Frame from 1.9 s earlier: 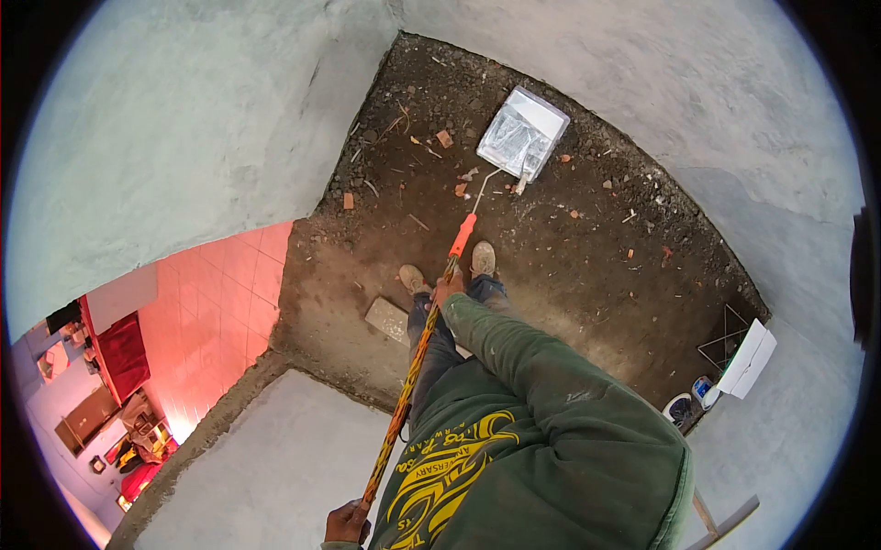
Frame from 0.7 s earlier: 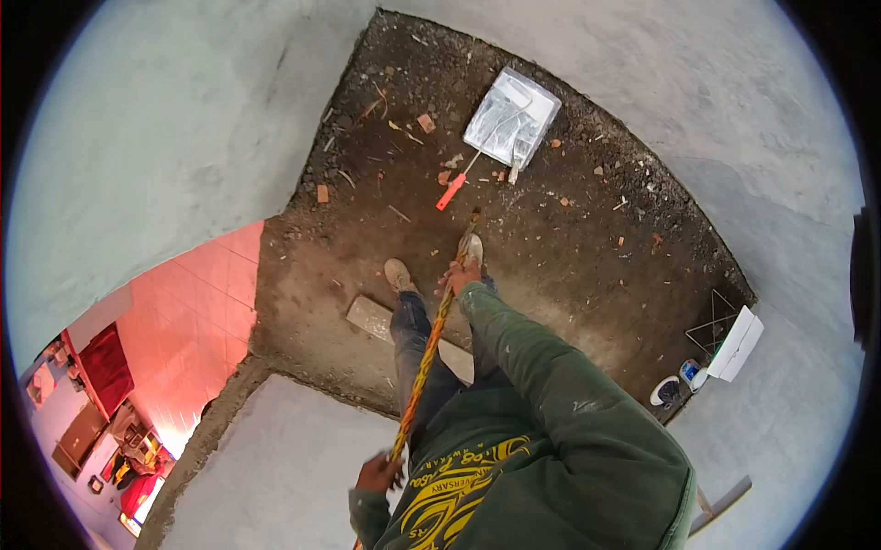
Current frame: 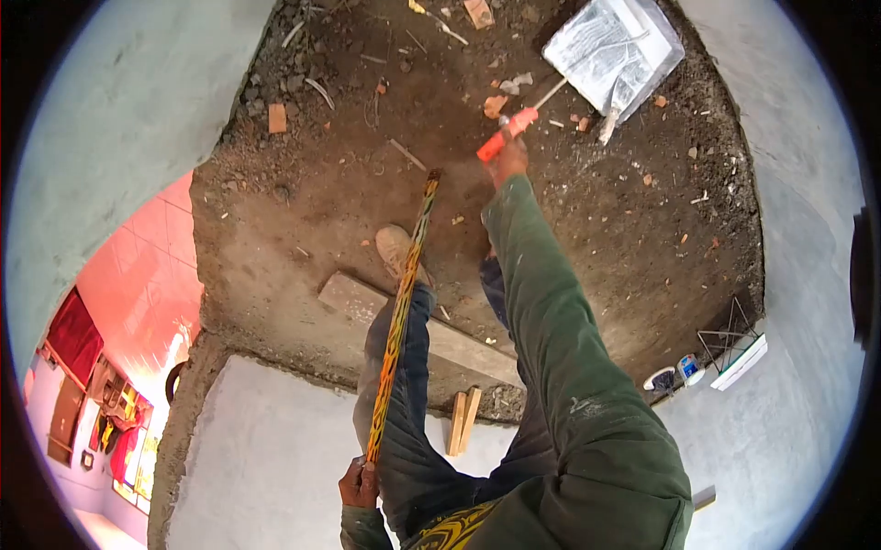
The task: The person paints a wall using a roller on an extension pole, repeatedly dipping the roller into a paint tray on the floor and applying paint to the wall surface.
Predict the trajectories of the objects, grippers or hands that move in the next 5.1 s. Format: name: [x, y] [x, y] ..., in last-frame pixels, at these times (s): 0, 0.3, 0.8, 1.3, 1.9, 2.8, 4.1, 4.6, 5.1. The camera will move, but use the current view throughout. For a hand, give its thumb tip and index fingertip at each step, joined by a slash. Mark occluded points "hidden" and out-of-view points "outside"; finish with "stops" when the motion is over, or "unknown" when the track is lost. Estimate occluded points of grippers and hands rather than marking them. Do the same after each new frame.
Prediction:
paint roller with orange handle: [527, 115] [568, 112] [639, 120] [647, 128] [670, 148] [681, 180] [664, 188] [655, 200] [794, 364]
yellow and black patterned extension pole: [396, 323] [439, 356] [466, 381] [479, 387] [492, 411] [524, 454] [535, 457] [491, 455] [441, 492]
left hand: [367, 463]/[373, 462] [378, 491]/[379, 485] [385, 534]/[387, 522] [394, 535]/[393, 522] [392, 541]/[402, 542] outside outside/[498, 546] [454, 547]/[438, 528] outside/[361, 549]
right hand: [503, 127]/[500, 129] [539, 127]/[529, 132] [614, 136]/[594, 144] [622, 147]/[603, 153] [650, 166]/[632, 174] [637, 192]/[628, 198] [603, 200]/[605, 211] [598, 216]/[584, 229] [568, 317]/[571, 291]

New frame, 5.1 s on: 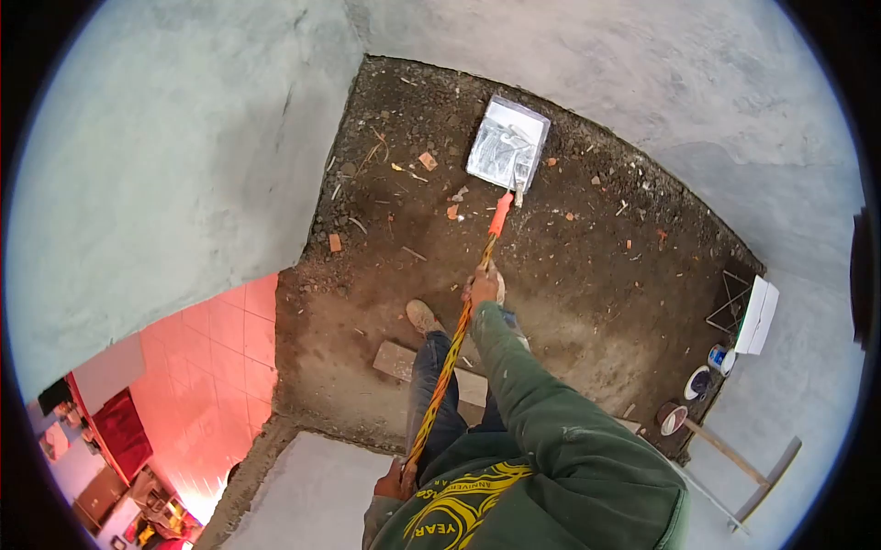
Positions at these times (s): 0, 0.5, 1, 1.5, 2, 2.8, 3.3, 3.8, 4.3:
paint roller with orange handle: [505, 199] [504, 240] [535, 217] [544, 221] [528, 230] [542, 215] [524, 244] [518, 251] [512, 259]
yellow and black patterned extension pole: [446, 374] [459, 430] [495, 414] [506, 411] [495, 418] [503, 407] [492, 427] [499, 429] [487, 435]
left hand: [411, 469]/[405, 465] [430, 536]/[428, 536] [470, 537]/[459, 541] [484, 535]/[474, 540] outside [484, 530]/[475, 532] outside outside outside
right hand: [479, 267]/[481, 260] [478, 321]/[492, 313] [508, 286]/[512, 277] [515, 284]/[521, 277] [500, 298]/[508, 284] [515, 267]/[494, 280] [496, 314]/[507, 303] [506, 263]/[497, 276] [499, 271]/[491, 286]

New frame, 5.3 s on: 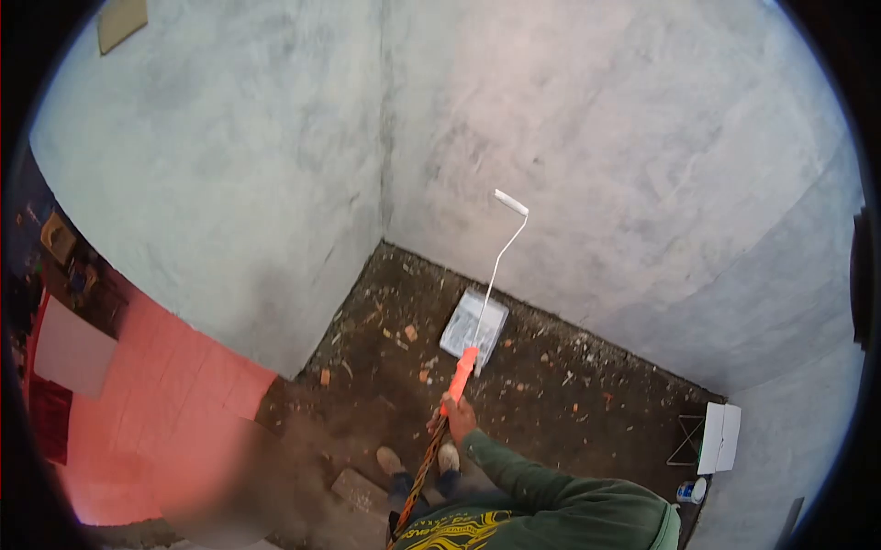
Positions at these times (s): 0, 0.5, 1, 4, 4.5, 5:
paint roller with orange handle: [471, 353] [502, 168] outside hidden outside [679, 23]
yellow and black patterned extension pole: [417, 484] [399, 399] [508, 253] hidden [596, 320] [554, 380]
left hand: [376, 535]/[367, 540] [407, 427]/[399, 432] [490, 288]/[500, 287] unknown
right hand: [447, 395]/[444, 404] [443, 269]/[437, 265] [589, 57]/[585, 37] unknown

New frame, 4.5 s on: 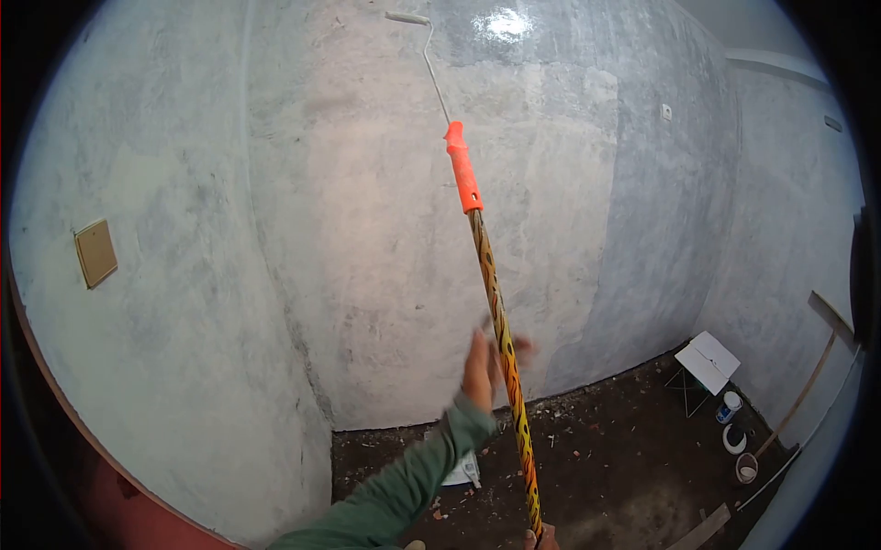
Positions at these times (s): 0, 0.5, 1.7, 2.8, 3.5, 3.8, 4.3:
paint roller with orange handle: [454, 129] [453, 189] [431, 131] [437, 120] [413, 74] [413, 84] [402, 34]
yellow and black patterned extension pole: [511, 374] [504, 413] [492, 388] [503, 369] [476, 326] [473, 347] [462, 300]
left hand: [475, 328]/[495, 313] [477, 214]/[473, 228] [436, 172]/[459, 182] [470, 252]/[487, 252] [497, 427]/[490, 401] [492, 440]/[487, 415] [470, 363]/[471, 341]
right hand: [533, 532]/[535, 527] [528, 548]/[528, 549] outside [543, 542]/[547, 527] [515, 516]/[521, 492] outside/[523, 543] [508, 536]/[506, 510]

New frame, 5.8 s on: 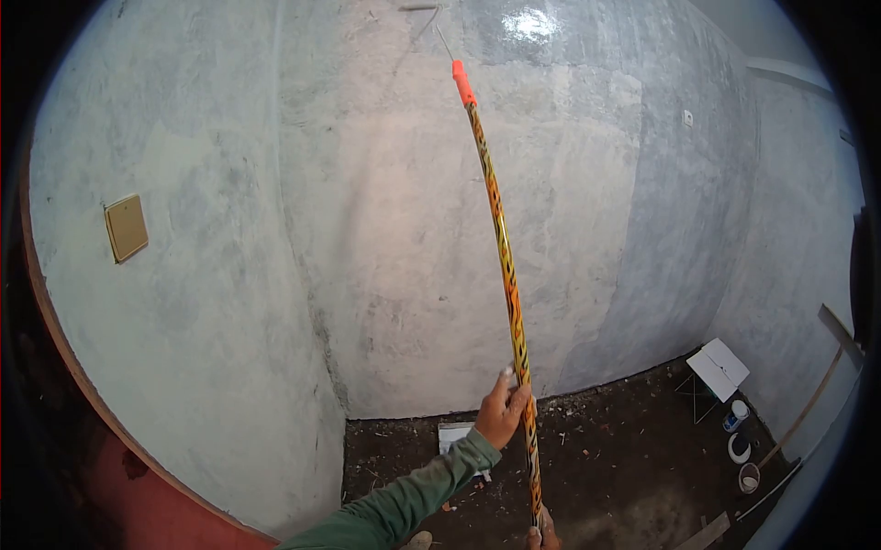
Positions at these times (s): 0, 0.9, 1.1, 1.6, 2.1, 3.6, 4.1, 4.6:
paint roller with orange handle: [457, 65] [464, 116] [461, 86] [451, 28] outside hidden [472, 105] [473, 101]
yellow and black patterned extension pole: [516, 316] [509, 354] [507, 326] [507, 263] [512, 207] hidden [523, 343] [526, 340]
left hand: [526, 389]/[517, 366] [518, 445]/[507, 427] [516, 413]/[507, 394] [514, 306]/[510, 299] [520, 219]/[518, 221] unknown
right hand: [536, 528]/[539, 506] outside/[518, 548] [519, 532]/[521, 521] [523, 469]/[523, 454] [539, 402]/[534, 399] unknown

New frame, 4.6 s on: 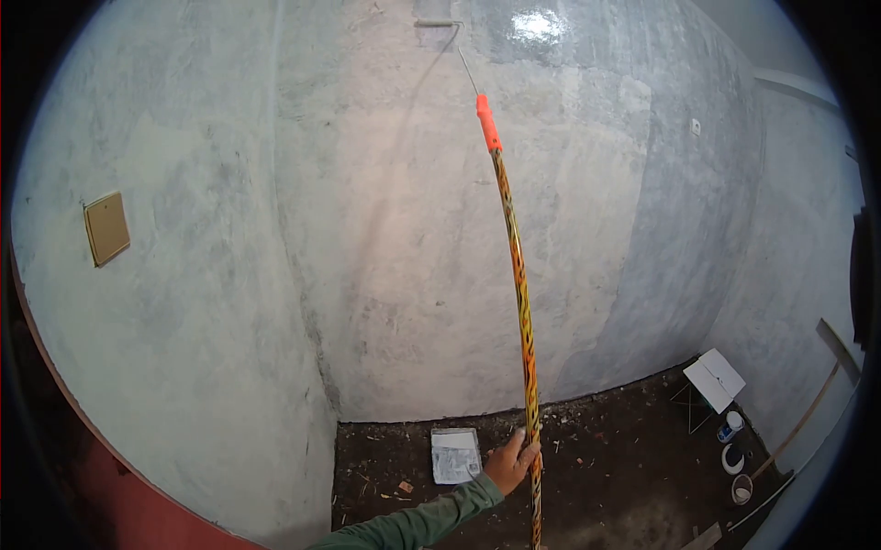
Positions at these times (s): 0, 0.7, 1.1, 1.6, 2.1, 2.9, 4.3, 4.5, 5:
paint roller with orange handle: [482, 99] outside outside outside [479, 22] [485, 126] [489, 103] [490, 122] [493, 111]
yellow and black patterned extension pole: [529, 355] [545, 224] [542, 162] [546, 174] [543, 279] [525, 379] [527, 357] [528, 373] [530, 363]
left hand: [535, 438]/[531, 427] [557, 249]/[550, 248] [559, 187]/[544, 185] [560, 208]/[539, 191] [557, 360]/[541, 334] [534, 486]/[518, 466] [536, 468]/[523, 448] [535, 482]/[523, 464] [538, 470]/[525, 451]
right hand: outside/[542, 535] [568, 445]/[563, 443] [573, 365]/[564, 365] [575, 374]/[566, 380] [558, 481]/[552, 484] outside [526, 547]/[529, 544] stops

